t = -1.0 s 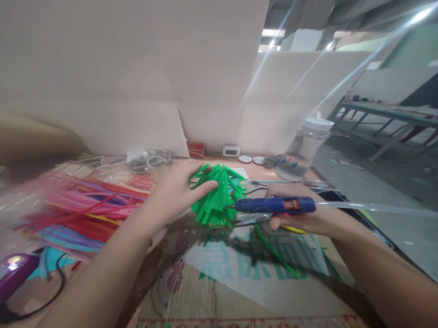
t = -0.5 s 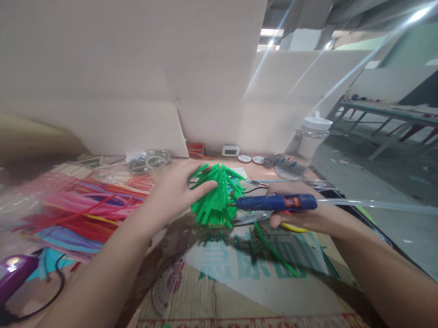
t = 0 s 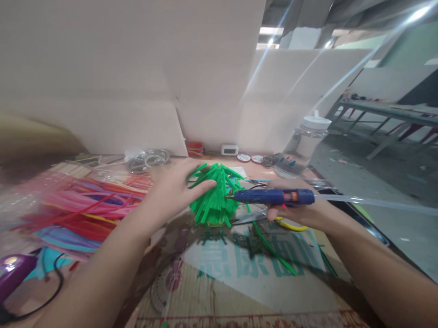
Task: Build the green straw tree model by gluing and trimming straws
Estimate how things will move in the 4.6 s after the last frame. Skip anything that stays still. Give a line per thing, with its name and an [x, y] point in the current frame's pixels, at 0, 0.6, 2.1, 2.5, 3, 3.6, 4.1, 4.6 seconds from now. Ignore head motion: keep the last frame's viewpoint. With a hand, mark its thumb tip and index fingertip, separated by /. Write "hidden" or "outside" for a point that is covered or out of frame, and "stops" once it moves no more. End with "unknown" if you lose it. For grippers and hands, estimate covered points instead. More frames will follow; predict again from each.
blue hot glue gun: [274, 197] [274, 193] [286, 184] [283, 173] [294, 172] [245, 159] [248, 165] [248, 165]
long green straw: hidden hidden hidden hidden hidden [165, 194] [218, 235] [249, 256]
left hand: [215, 181]/[212, 167] [217, 181]/[213, 168] [222, 187]/[218, 173] [222, 189]/[217, 175] [217, 182]/[215, 166] [164, 144]/[164, 150] [191, 160]/[196, 163] [240, 184]/[234, 184]
right hand: [260, 216]/[274, 210] [257, 206]/[269, 205] [266, 199]/[277, 197] [272, 183]/[282, 204] [284, 184]/[280, 197] [244, 165]/[246, 163] [273, 164]/[272, 167] [237, 233]/[237, 229]

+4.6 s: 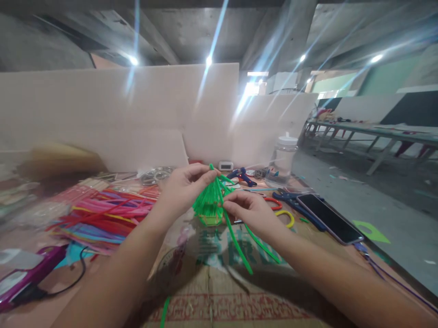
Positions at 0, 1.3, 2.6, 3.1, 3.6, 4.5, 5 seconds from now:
long green straw: [228, 221] [229, 222] [222, 234] [220, 231] [221, 227] [220, 231] [220, 224]
left hand: [220, 173]/[219, 178] [212, 176]/[215, 171] [217, 179]/[216, 175] [215, 178]/[215, 174] [213, 178]/[214, 174] [217, 192]/[216, 173] [217, 191]/[215, 172]
right hand: [219, 204]/[222, 209] [220, 201]/[225, 211] [216, 209]/[220, 218] [217, 209]/[221, 219] [214, 212]/[220, 220] [215, 212]/[218, 221] [220, 204]/[225, 211]

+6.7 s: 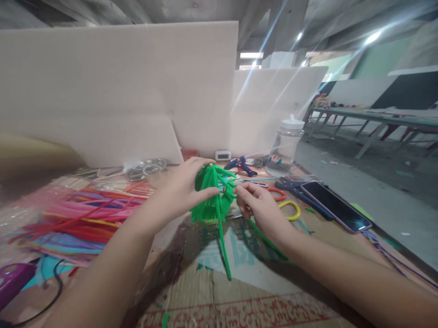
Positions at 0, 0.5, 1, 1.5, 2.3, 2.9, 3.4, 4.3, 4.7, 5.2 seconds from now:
long green straw: [220, 224] [220, 226] [221, 230] [224, 223] [223, 227] [222, 227] [221, 227] [228, 230] [217, 223] [218, 224]
left hand: [219, 189]/[218, 165] [219, 175]/[217, 167] [217, 173]/[216, 168] [217, 173]/[216, 167] [215, 178]/[215, 164] [215, 178]/[216, 163] [217, 182]/[218, 164] [225, 186]/[225, 166] [214, 178]/[214, 160] [219, 175]/[218, 161]
right hand: [234, 186]/[236, 195] [227, 198]/[229, 205] [218, 216]/[220, 225] [217, 214]/[223, 224] [216, 216]/[222, 222] [214, 217]/[222, 222] [222, 201]/[223, 207] [225, 203]/[228, 210] [236, 184]/[241, 196] [242, 182]/[245, 187]

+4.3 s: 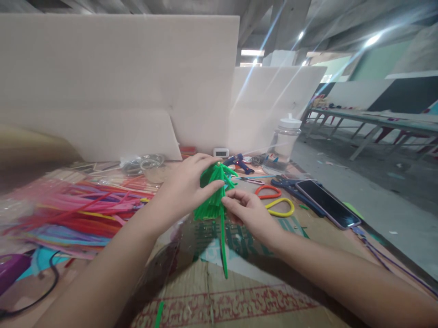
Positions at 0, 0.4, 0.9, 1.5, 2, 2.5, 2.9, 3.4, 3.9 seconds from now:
long green straw: [223, 224] [213, 217] [214, 217] [215, 215] [215, 215] [215, 215] [215, 214] [216, 223] [218, 220]
left hand: [222, 181]/[222, 161] [211, 173]/[211, 156] [216, 170]/[216, 156] [197, 153]/[199, 161] [196, 156]/[193, 162] [197, 158]/[196, 164] [211, 164]/[211, 155] [217, 172]/[219, 162] [215, 175]/[216, 161]
right hand: [221, 197]/[224, 204] [233, 179]/[237, 191] [238, 177]/[241, 182] [254, 167]/[256, 167] [262, 169]/[260, 166] [261, 166]/[261, 162] [250, 171]/[249, 175] [220, 167]/[217, 167] [220, 161]/[219, 161]

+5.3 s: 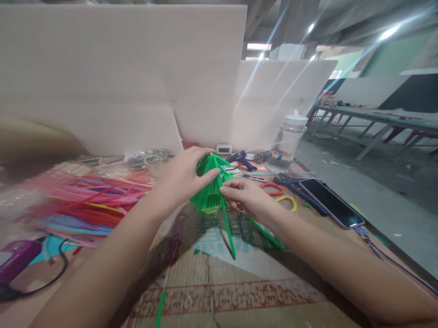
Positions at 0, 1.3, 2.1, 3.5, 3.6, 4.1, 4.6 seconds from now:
long green straw: [224, 210] [218, 209] [215, 203] [222, 207] stops
red and yellow handled scissors: [274, 197] [260, 201] [287, 191] [273, 209] [272, 209] [271, 211] [268, 212]
left hand: [219, 169]/[216, 153] [215, 166]/[214, 149] [208, 162]/[205, 144] [217, 173]/[218, 152] stops
right hand: [218, 188]/[222, 194] [276, 206]/[255, 199] [282, 201]/[269, 188] [268, 225]/[259, 213] [267, 224]/[259, 213] [267, 227]/[257, 213] [265, 227]/[255, 214]

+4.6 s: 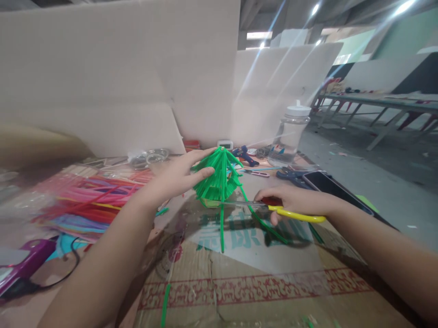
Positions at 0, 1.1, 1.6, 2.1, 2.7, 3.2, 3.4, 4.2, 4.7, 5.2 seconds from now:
long green straw: [222, 202] [223, 207] [228, 231] stops
red and yellow handled scissors: [270, 208] [266, 206] [265, 212] [259, 208] [252, 203] [256, 202] stops
left hand: [216, 170]/[216, 149] [217, 169]/[212, 146] [208, 168]/[211, 143] [204, 166]/[209, 144] [209, 157]/[212, 150] [208, 155]/[216, 150] [210, 157]/[218, 152] [211, 158]/[220, 154] [219, 168]/[222, 155] [213, 162]/[220, 154]
right hand: [267, 223]/[257, 209] [258, 223]/[254, 207] [267, 220]/[253, 212] unknown

